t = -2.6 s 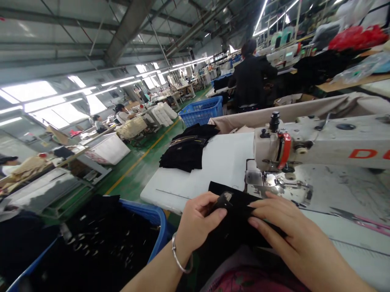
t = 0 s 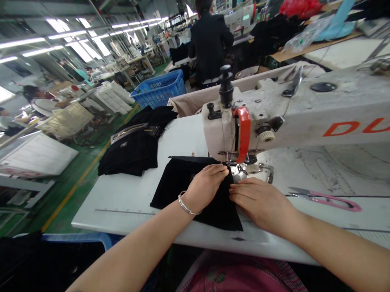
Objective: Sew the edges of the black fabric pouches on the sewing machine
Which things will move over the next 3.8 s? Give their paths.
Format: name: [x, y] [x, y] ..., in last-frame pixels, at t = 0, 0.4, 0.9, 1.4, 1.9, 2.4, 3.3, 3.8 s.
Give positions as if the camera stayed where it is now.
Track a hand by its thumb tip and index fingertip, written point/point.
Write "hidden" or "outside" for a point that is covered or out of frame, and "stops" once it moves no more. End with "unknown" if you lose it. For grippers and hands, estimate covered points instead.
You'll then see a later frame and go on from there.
black zippered fabric pouch: [194, 193] [194, 193] [194, 190] [196, 188] [196, 189] [197, 189] [197, 189] [196, 184]
left hand: [224, 179]/[232, 173] [224, 178]/[232, 174] [224, 178]/[232, 173] [220, 225]/[237, 207] [213, 206]/[223, 197] [225, 221]/[237, 210] [233, 234]/[239, 214] [232, 191]/[238, 180]
right hand: [240, 201]/[229, 200] [241, 201]/[229, 203] [238, 201]/[229, 201] [255, 177]/[253, 174] [245, 239]/[237, 227] [248, 239]/[243, 240] [255, 241]/[243, 232] [251, 233]/[234, 222]

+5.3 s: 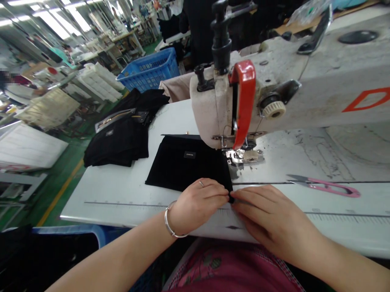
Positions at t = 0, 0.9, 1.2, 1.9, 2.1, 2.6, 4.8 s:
black zippered fabric pouch: [190, 166] [187, 140] [186, 135] [184, 134] [177, 143] [202, 214] hidden
left hand: [224, 202]/[232, 201] [220, 163]/[225, 163] [219, 154]/[222, 156] [207, 154]/[218, 151] [199, 159]/[212, 154] [208, 174]/[224, 161] unknown
right hand: [246, 216]/[232, 209] [235, 183]/[227, 170] [234, 179]/[226, 168] [244, 169]/[239, 166] [248, 168]/[246, 164] [248, 161]/[245, 160] unknown

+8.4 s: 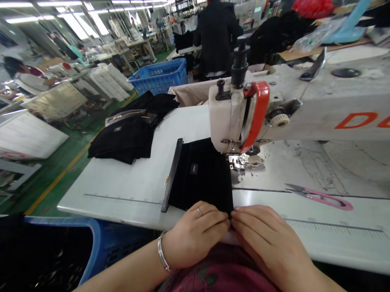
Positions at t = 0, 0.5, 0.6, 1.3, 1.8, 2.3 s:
black zippered fabric pouch: [201, 174] [202, 155] [202, 151] [202, 135] [198, 135] [192, 189]
left hand: [223, 230]/[232, 227] [223, 196]/[231, 195] [223, 190]/[231, 189] [221, 160]/[226, 162] [218, 154]/[221, 157] [208, 163]/[207, 159]
right hand: [241, 233]/[231, 225] [239, 205]/[230, 195] [238, 199]/[230, 189] [237, 181]/[230, 175] [240, 176]/[234, 173] [247, 172]/[245, 168]

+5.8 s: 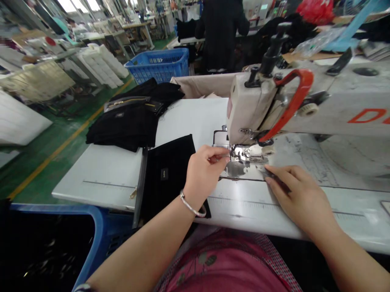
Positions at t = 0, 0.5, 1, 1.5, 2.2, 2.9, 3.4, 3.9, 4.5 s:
pink thread snips: [280, 180] [276, 181] [278, 179] [306, 179] [311, 178] stops
left hand: [228, 160]/[230, 155] [236, 148]/[234, 150] [225, 158]/[221, 159] [228, 167]/[224, 168] [225, 168]/[222, 170] [228, 173]/[224, 175] [229, 176]/[225, 176] [231, 180]/[227, 179] [231, 180]/[225, 179]
right hand: [271, 182]/[269, 168] [267, 181]/[265, 167] [270, 180]/[266, 169] [303, 176]/[296, 166] outside [322, 177]/[316, 169] [315, 174]/[312, 167] [311, 174]/[307, 167] [308, 173]/[303, 168]

